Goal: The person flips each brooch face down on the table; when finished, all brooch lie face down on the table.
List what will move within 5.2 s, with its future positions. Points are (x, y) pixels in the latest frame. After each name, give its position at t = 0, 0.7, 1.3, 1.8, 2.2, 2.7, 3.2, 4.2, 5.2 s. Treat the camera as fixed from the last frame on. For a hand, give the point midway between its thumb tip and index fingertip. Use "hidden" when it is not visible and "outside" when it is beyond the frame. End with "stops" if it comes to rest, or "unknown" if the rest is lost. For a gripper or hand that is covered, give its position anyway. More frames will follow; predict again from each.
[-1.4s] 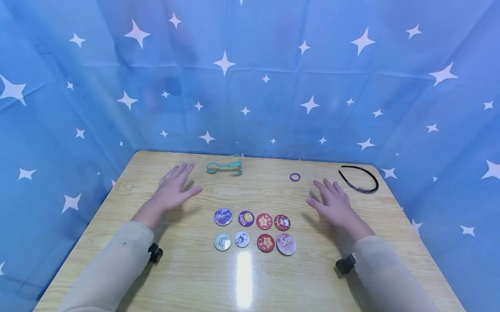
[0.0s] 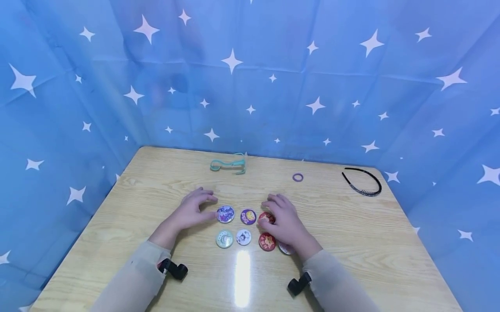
left hand: (223, 208) (225, 214) (225, 213) (226, 213) (226, 213) (225, 213) (226, 211) (226, 211) (229, 218)
right hand: (266, 213) (244, 217) (234, 214) (236, 213) (236, 214) (238, 213) (238, 212) (239, 211) (234, 218)

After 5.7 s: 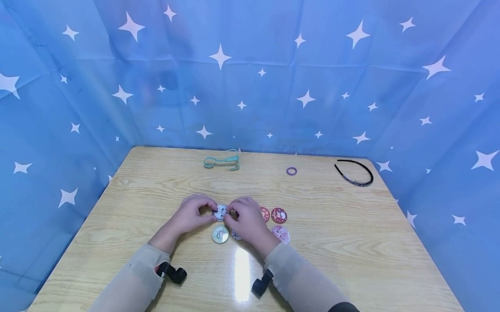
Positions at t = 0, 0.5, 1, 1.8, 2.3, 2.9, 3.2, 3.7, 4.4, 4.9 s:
left hand: (223, 214) (225, 211) (236, 212) (246, 212) stops
right hand: (231, 214) (238, 212) (253, 212) stops

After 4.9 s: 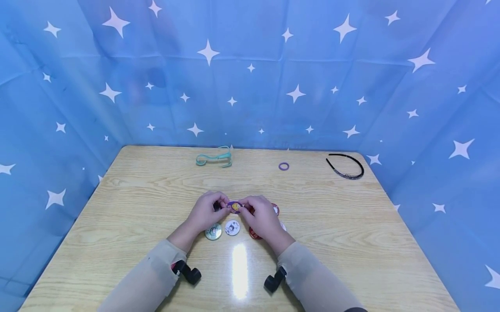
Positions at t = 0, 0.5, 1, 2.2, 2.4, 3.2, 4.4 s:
left hand: (235, 207) (235, 207) (237, 207) (238, 210) (238, 212) (242, 209) (258, 211)
right hand: (245, 206) (245, 206) (246, 206) (241, 211) (243, 212) (248, 209) (263, 208)

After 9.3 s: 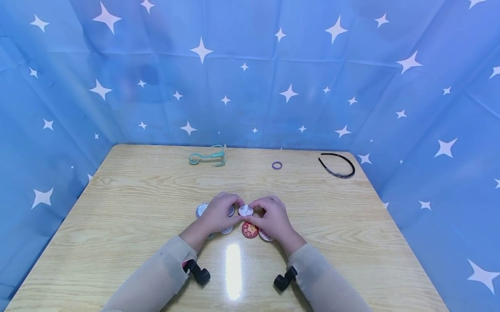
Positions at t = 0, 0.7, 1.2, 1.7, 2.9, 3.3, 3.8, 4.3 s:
left hand: (251, 212) (249, 212) (249, 212) (256, 212) (273, 210) stops
right hand: (252, 213) (253, 212) (262, 205) (279, 207) stops

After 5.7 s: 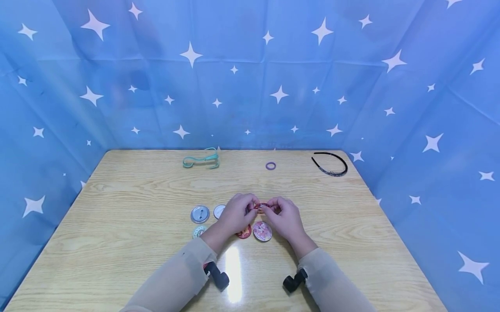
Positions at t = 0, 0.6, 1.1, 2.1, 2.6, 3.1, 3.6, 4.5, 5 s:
left hand: (263, 209) (264, 211) (265, 213) (264, 217) (265, 212) (265, 212) (264, 229) stops
right hand: (271, 208) (271, 209) (268, 210) (267, 213) (268, 212) (271, 216) (274, 226) (270, 231) (270, 230)

